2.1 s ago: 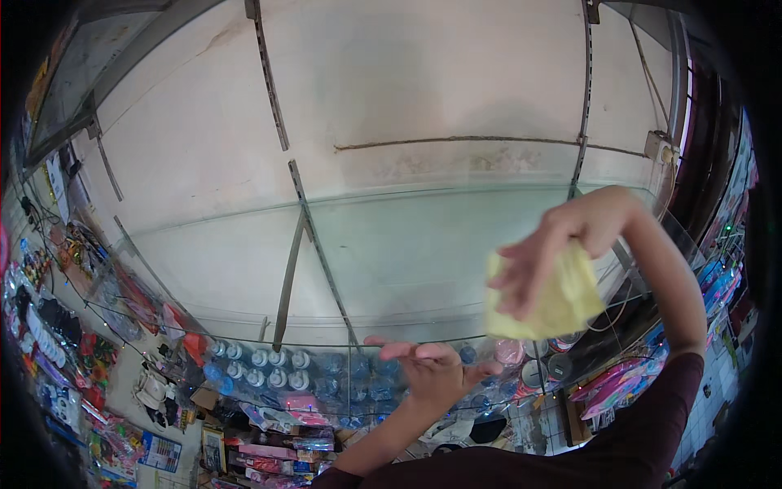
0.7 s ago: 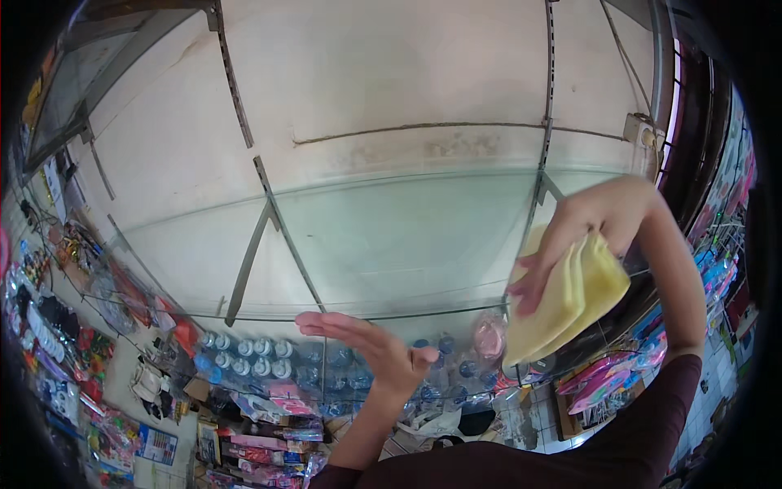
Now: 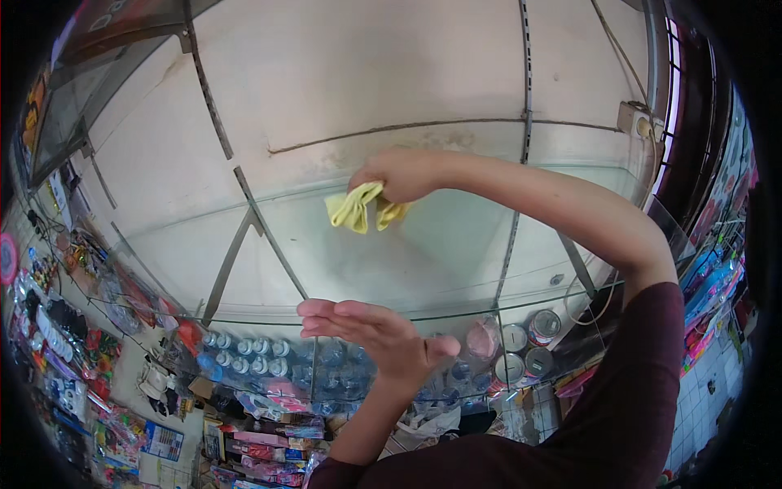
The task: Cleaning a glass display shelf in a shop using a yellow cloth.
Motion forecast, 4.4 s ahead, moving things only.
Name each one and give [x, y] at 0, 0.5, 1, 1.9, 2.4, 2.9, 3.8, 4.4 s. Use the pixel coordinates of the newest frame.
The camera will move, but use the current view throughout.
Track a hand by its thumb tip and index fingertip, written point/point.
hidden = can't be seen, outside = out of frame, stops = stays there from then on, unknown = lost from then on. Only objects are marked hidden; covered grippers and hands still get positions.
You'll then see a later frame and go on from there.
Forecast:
yellow cloth: [359, 207] [611, 221] [383, 192] [536, 276] [557, 157] [443, 180] [521, 148] [572, 259]
left hand: [474, 338]/[333, 296] [469, 368]/[316, 306] [471, 345]/[318, 294] [518, 355]/[372, 297] [536, 368]/[412, 310] [547, 341]/[465, 285] [576, 356]/[496, 292] [578, 338]/[523, 288]
right hand: [387, 196]/[360, 200] [612, 222]/[562, 207] [419, 184]/[396, 181] [561, 285]/[515, 289] [552, 155]/[538, 146] [467, 184]/[449, 175] [538, 152]/[518, 143] [589, 247]/[563, 247]

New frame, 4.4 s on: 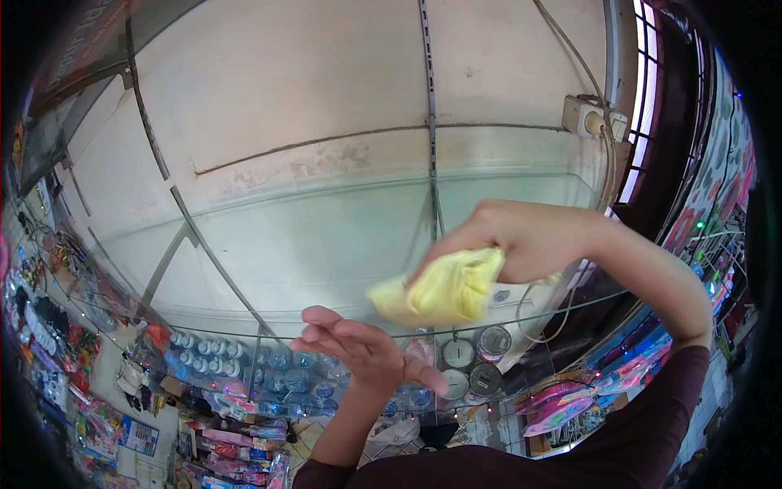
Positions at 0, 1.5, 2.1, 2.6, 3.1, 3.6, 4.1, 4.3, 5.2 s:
yellow cloth: [442, 290] [554, 170] [416, 222] [407, 294] [505, 308] [511, 311] [568, 304] [632, 281] [574, 288]
left hand: [457, 380]/[340, 321] [475, 376]/[388, 333] [505, 369]/[382, 326] [508, 370]/[372, 335] [513, 377]/[363, 340] [506, 395]/[355, 334] [507, 391]/[355, 344] [507, 390]/[357, 338] [511, 377]/[362, 334]
right hand: [469, 275]/[431, 274] [560, 162]/[537, 138] [449, 212]/[416, 209] [431, 270]/[399, 282] [532, 273]/[496, 295] [521, 301]/[510, 297] [574, 286]/[565, 286] [638, 268]/[634, 269] [585, 277]/[577, 276]

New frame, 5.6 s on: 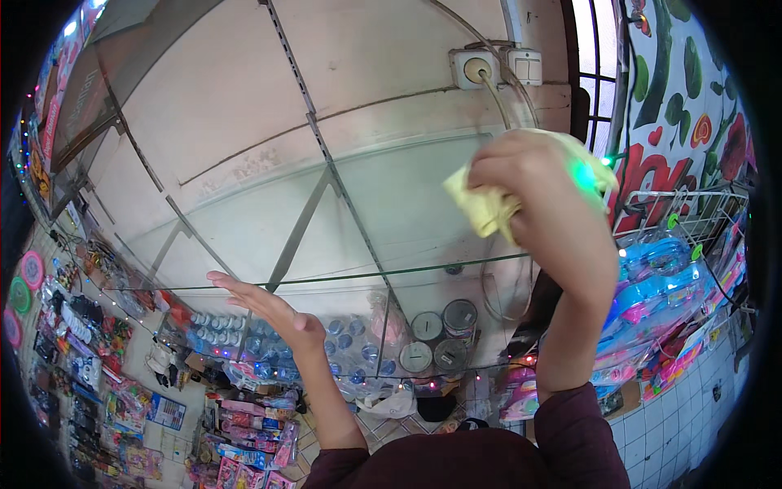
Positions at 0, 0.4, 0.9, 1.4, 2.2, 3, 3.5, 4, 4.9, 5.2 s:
yellow cloth: [491, 204] [471, 232] [473, 247] [490, 230] [461, 245] [231, 230] [293, 238] [424, 175] [310, 193] [360, 243]
right hand: [501, 194]/[487, 186] [516, 250]/[475, 244] [523, 267]/[457, 250] [516, 246]/[474, 239] [497, 250]/[465, 242] [230, 223]/[224, 227] [298, 239]/[281, 260] [402, 171]/[398, 190] [327, 191]/[315, 193] [362, 217]/[339, 231]

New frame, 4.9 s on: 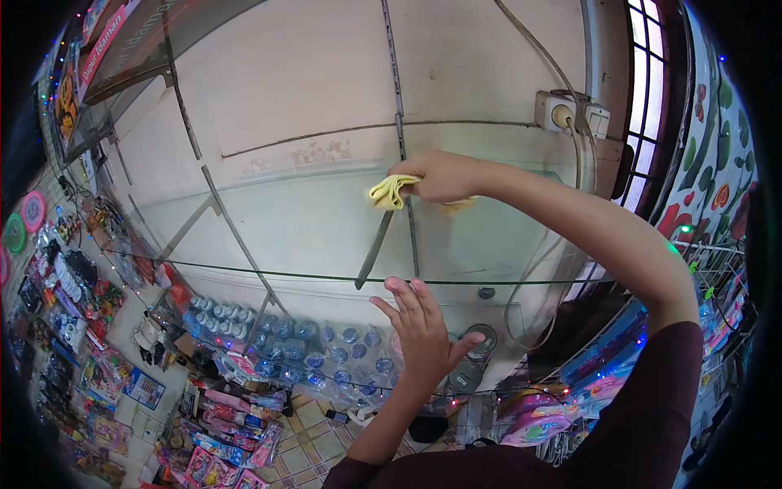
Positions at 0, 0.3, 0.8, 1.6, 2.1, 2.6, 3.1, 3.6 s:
yellow cloth: [395, 192] [482, 250] [361, 174] [342, 158] [285, 248] [423, 240] [488, 150] [415, 168]
left hand: [488, 337]/[409, 279] [449, 378]/[368, 333] [481, 337]/[410, 283] unknown
right hand: [416, 194]/[398, 193] [493, 226]/[458, 235] [356, 164]/[341, 162] [346, 158]/[326, 161] [307, 243]/[269, 250] [438, 217]/[412, 225] [480, 143]/[474, 137] [422, 160]/[404, 152]

